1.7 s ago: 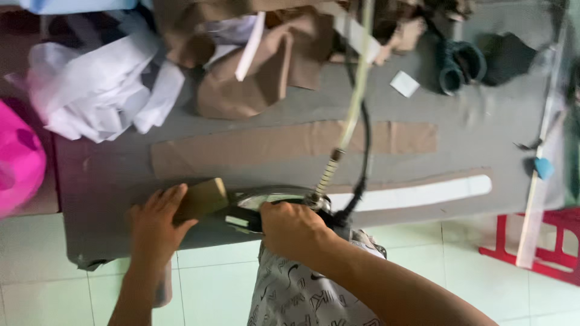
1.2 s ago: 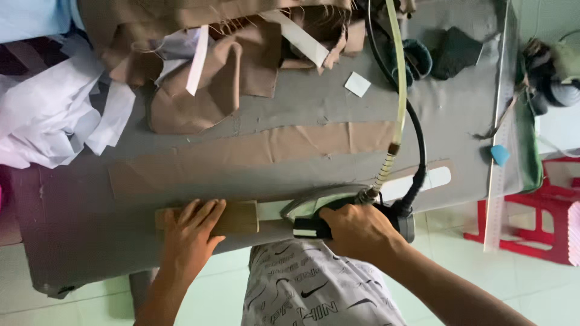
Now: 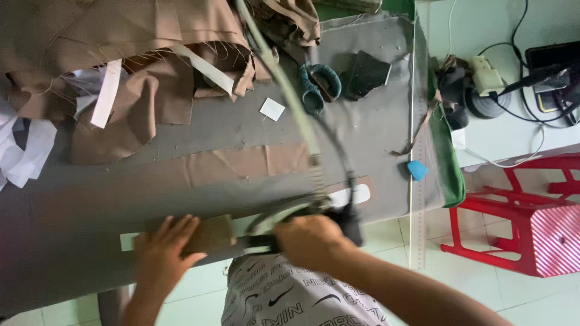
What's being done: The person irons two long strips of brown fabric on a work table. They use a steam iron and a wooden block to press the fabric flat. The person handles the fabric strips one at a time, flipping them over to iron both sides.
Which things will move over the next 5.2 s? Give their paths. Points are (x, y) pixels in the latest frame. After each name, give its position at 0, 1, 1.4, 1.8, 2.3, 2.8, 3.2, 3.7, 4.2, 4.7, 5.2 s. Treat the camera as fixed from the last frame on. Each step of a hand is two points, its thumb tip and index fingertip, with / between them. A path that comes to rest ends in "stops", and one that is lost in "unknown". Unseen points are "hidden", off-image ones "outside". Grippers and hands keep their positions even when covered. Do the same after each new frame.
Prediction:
steam iron: (304, 226) (357, 212) (358, 213) (356, 212) (352, 211) (382, 34) (363, 27) (360, 33) stops
wooden block: (188, 238) (217, 199) (213, 195) (219, 194) (242, 200) (347, 184) (347, 169) (248, 201) outside outside outside
brown fabric strip with rounded white interfacing: (243, 226) (243, 226) (243, 226) (243, 226) (243, 226) (243, 226) (243, 226) (243, 226) (238, 227) (232, 230) (245, 229)
left hand: (203, 258)/(194, 218) (261, 244)/(252, 210) (259, 242)/(251, 210) (258, 242)/(252, 211) (260, 246)/(253, 211) (345, 228)/(341, 190) (348, 221)/(349, 187) (283, 233)/(275, 199) (65, 274)/(43, 242) (106, 251)/(92, 255) (98, 253)/(97, 247)
right hand: (285, 237)/(288, 237) (336, 229)/(335, 220) (339, 229)/(335, 218) (336, 227)/(335, 220) (333, 229)/(337, 221) outside/(395, 15) outside (386, 65)/(393, 58) (351, 197)/(360, 188) (366, 188)/(376, 187) (378, 187)/(378, 191)

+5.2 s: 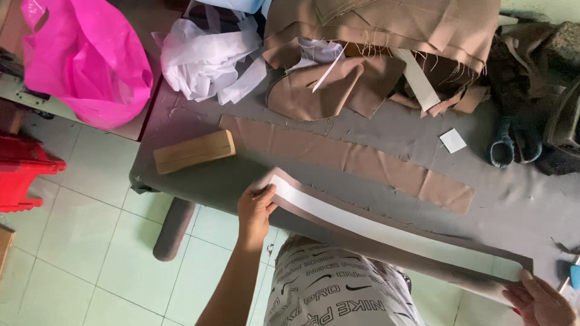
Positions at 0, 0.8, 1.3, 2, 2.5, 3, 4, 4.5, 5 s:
steam iron: (566, 122) (566, 122) (566, 122) (566, 122) (566, 122) outside (399, 232) (274, 193) (282, 195)
brown fabric strip with rounded white interfacing: (394, 236) (366, 230) (309, 134) (316, 134) stops
plain brown fabric strip: (346, 157) (346, 157) (346, 157) (353, 172) (374, 201) (325, 198) (326, 202) (353, 208) (353, 208)
left hand: (273, 187)/(267, 182) (246, 203)/(246, 186) (192, 109)/(183, 107) (214, 147)/(209, 144) (262, 172)/(261, 159) (228, 205)/(232, 189) (230, 188)/(221, 185) (180, 242)/(180, 241) (190, 237)/(190, 235)
right hand: (522, 269)/(517, 272) (514, 268)/(509, 269) (459, 160)/(455, 156) (476, 233)/(483, 232) (509, 265)/(507, 263) outside (364, 236)/(386, 230) (212, 201)/(234, 189) (229, 210)/(247, 197)

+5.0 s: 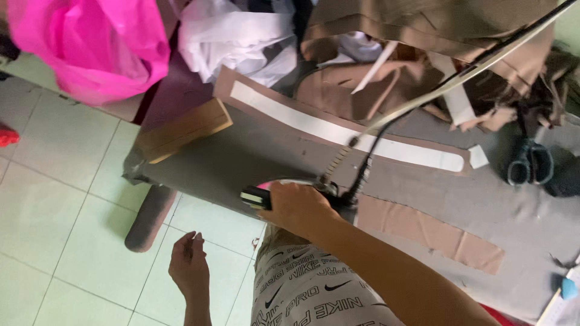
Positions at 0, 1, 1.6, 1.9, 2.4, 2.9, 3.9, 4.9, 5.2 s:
steam iron: (304, 197) (450, 254) (469, 260) (462, 256) (505, 279) outside outside stops
wooden block: (185, 130) (185, 130) (289, 194) (307, 201) (422, 239) (473, 258) (412, 239) (202, 127) (202, 127)
white interfacing strip: (453, 92) (453, 92) (453, 92) (453, 92) (453, 92) (453, 92) (453, 92) (428, 111) (379, 170)
left hand: (198, 237)/(197, 235) (271, 172)/(261, 150) (290, 214)/(302, 186) (314, 222)/(331, 199) (430, 260)/(459, 244) (475, 276)/(513, 263) (416, 257)/(445, 235) (386, 190)/(389, 186) (392, 144)/(395, 140)
right hand: (258, 214)/(275, 200) (452, 239)/(466, 245) (482, 243)/(494, 257) (479, 240)/(494, 254) (551, 257)/(554, 275) outside outside (441, 195)/(431, 196) (441, 260)/(433, 259)

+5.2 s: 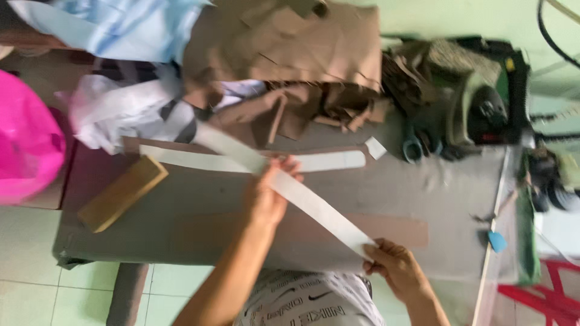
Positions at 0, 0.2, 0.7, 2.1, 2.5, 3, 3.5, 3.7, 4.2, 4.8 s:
white interfacing strip: (285, 186) (283, 204) (244, 221) (383, 285) (373, 233) (335, 219) (314, 227) (314, 227) (310, 225) (307, 225)
left hand: (277, 162)/(283, 157) (246, 187)/(260, 172) (239, 213)/(246, 202) (333, 262)/(338, 307) (289, 225)/(289, 231) (239, 214)/(235, 214) (206, 231)/(197, 237) (210, 228)/(200, 236) (304, 260)/(306, 235) (324, 264)/(319, 229)
right hand: (368, 249)/(363, 250) (391, 242)/(387, 242) (390, 234)/(390, 229) (489, 248)/(479, 242) (497, 265)/(499, 264) (459, 244)/(458, 242) (418, 239)/(416, 244) (416, 239)/(418, 241) (415, 239)/(417, 242) (423, 247)/(422, 240)

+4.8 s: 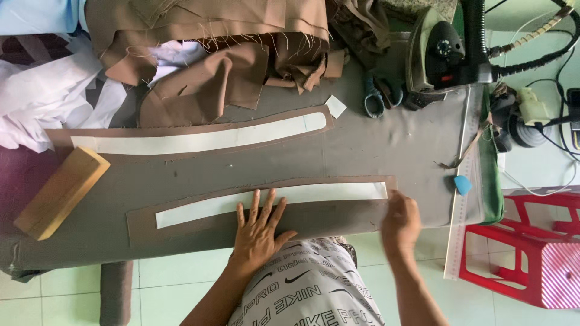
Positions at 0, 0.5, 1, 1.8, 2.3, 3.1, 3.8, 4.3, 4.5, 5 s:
steam iron: (444, 51) (444, 51) (444, 51) (444, 51) (444, 51) (444, 51) (446, 48) (429, 134) (383, 192) (374, 196)
left hand: (295, 233)/(286, 198) (297, 235)/(286, 199) (296, 237)/(285, 200) (315, 226)/(309, 199) (317, 227)/(309, 198) (323, 228)/(317, 197) (328, 220)/(317, 196) (325, 225)/(314, 198) (323, 225)/(312, 203) (308, 230)/(286, 196)
right hand: (392, 200)/(391, 194) (314, 226)/(332, 192) (313, 224)/(332, 193) (344, 209)/(368, 186) (383, 189)/(393, 186) (388, 188)/(392, 189) (454, 14)/(469, 25) (418, 126)/(444, 138) (387, 207)/(388, 186) (374, 209)/(376, 192)

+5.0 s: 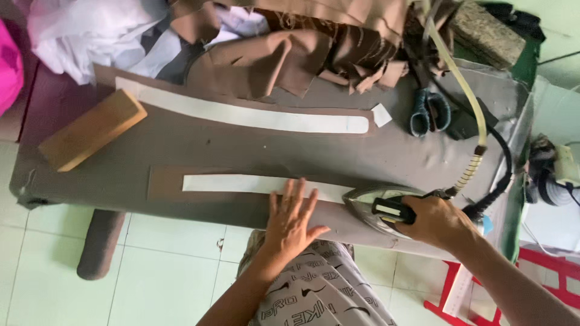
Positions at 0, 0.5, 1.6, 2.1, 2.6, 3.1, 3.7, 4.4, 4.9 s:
left hand: (330, 229)/(316, 190) (314, 224)/(300, 190) (334, 213)/(315, 184) (336, 215)/(313, 182) (330, 233)/(328, 192) (330, 231)/(329, 190) stops

